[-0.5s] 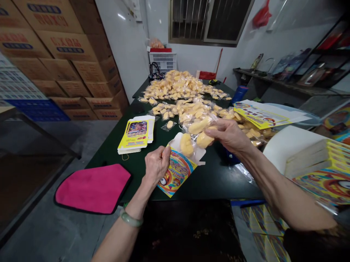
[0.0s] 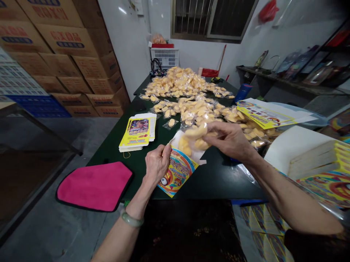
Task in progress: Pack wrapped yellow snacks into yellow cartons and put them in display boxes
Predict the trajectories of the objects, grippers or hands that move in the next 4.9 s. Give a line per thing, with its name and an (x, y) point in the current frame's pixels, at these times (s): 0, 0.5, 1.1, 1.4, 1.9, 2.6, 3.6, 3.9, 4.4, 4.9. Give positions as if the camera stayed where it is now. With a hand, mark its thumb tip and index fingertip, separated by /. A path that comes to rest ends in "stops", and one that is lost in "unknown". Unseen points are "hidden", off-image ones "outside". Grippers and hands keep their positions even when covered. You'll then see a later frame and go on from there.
yellow printed carton: (177, 169) (174, 168) (159, 162) (167, 164) (170, 167) (164, 173) (165, 173) (163, 174) (167, 175) (166, 176)
bunch of wrapped yellow snacks: (193, 138) (180, 143) (155, 151) (165, 152) hidden hidden hidden hidden hidden hidden
wrapped yellow snack: hidden hidden (203, 134) (211, 128) (171, 151) (164, 157) (165, 164) hidden hidden hidden
left hand: (169, 145)/(165, 159) (162, 149)/(161, 159) (137, 155)/(143, 163) (149, 154)/(153, 160) (152, 158)/(156, 162) (154, 152)/(147, 147) (152, 163)/(148, 161) (147, 164)/(156, 164) (151, 158)/(146, 148) (148, 166)/(158, 163)
right hand: (202, 138)/(200, 137) (186, 141)/(182, 131) (200, 136)/(204, 131) (210, 125)/(212, 121) (183, 147)/(181, 148) (176, 157)/(171, 152) (187, 172)/(175, 170) (186, 170)/(175, 166) (185, 158)/(181, 156) (182, 159)/(179, 159)

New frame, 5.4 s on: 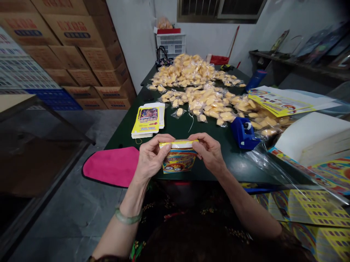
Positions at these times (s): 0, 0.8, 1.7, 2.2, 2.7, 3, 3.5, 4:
yellow printed carton: (178, 156) (181, 154) (180, 154) (180, 153) (182, 151) (181, 153) (179, 150) (179, 149)
left hand: (174, 145)/(174, 143) (183, 156)/(178, 147) (180, 153)/(180, 148) (181, 151)/(179, 147) (181, 149)/(179, 146) (181, 149)/(176, 145) (181, 151)/(173, 146) (174, 154)/(181, 145)
right hand: (192, 143)/(189, 141) (193, 154)/(190, 148) unknown

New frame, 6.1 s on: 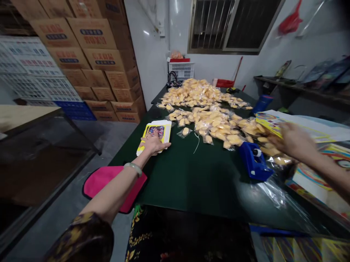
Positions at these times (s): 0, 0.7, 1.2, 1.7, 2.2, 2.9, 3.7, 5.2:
yellow printed carton: (155, 135) (170, 157) (198, 168) (199, 172) (195, 179) (188, 183) (183, 192) (187, 181)
left hand: (171, 144)/(157, 133) (176, 179)/(175, 158) (197, 207)/(196, 159) (201, 178)/(197, 161) (192, 186)/(171, 155) (173, 167)/(170, 158) (176, 176)/(180, 174) (183, 174)/(178, 171)
right hand: (252, 136)/(253, 125) (172, 143)/(179, 141) (198, 191)/(199, 201) (227, 177)/(226, 171) (208, 178)/(209, 169) (204, 175)/(202, 163) (204, 179)/(201, 175) (268, 156)/(267, 158)

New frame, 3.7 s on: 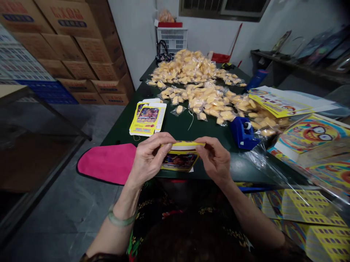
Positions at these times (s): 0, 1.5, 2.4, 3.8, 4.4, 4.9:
yellow printed carton: (180, 156) (181, 148) (183, 149) (182, 147) (182, 151) (189, 137)
left hand: (172, 145)/(176, 143) (178, 145)/(173, 142) (179, 148)/(175, 147) (174, 151)/(184, 139) (169, 129)/(168, 132) (191, 153)/(184, 125)
right hand: (198, 148)/(196, 144) (256, 128)/(254, 130) (244, 145)/(242, 148) (182, 144)/(199, 145) (199, 168)/(193, 158) (202, 118)/(199, 131)

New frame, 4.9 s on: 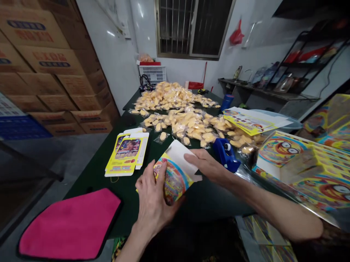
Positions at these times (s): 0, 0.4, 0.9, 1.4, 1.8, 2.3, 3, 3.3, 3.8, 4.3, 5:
yellow printed carton: (172, 177) (152, 188) (156, 187) (160, 182) (162, 190) (161, 193) (165, 196) (162, 193) (157, 190) (135, 190) (143, 194)
bunch of wrapped yellow snacks: (192, 122) (189, 136) (186, 148) (202, 166) (191, 168) (189, 179) (178, 187) (171, 174) (156, 178) hidden hidden
wrapped yellow snack: hidden hidden hidden hidden hidden hidden hidden hidden hidden (166, 177) (176, 160)
left hand: (178, 194)/(164, 164) (159, 199)/(140, 171) (164, 197)/(142, 171) (164, 194)/(154, 165) (164, 204)/(154, 175) (165, 207)/(156, 178) (169, 210)/(163, 180) (170, 208)/(156, 179) (168, 201)/(149, 178) (156, 197)/(110, 187) (160, 198)/(122, 191)

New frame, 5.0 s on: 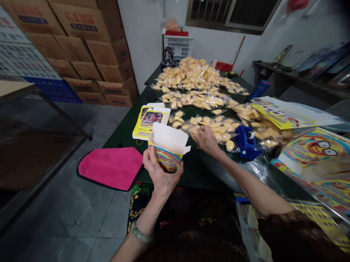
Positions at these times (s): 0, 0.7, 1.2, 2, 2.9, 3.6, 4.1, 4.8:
yellow printed carton: (167, 153) (175, 155) (169, 159) (176, 160) (176, 164) (176, 162) (175, 161) (176, 159)
left hand: (179, 161)/(152, 145) (186, 163)/(164, 150) (158, 141)/(146, 138) (163, 147)/(163, 150) (164, 155)/(170, 151) (165, 161)/(172, 155) (169, 158)/(172, 157) (173, 155)/(169, 150)
right hand: (195, 134)/(194, 136) (179, 151)/(182, 153) (205, 134)/(200, 130) (193, 150)/(193, 149) (192, 152)/(188, 151) (193, 156)/(188, 154) (193, 156)/(189, 154) (209, 161)/(209, 150)

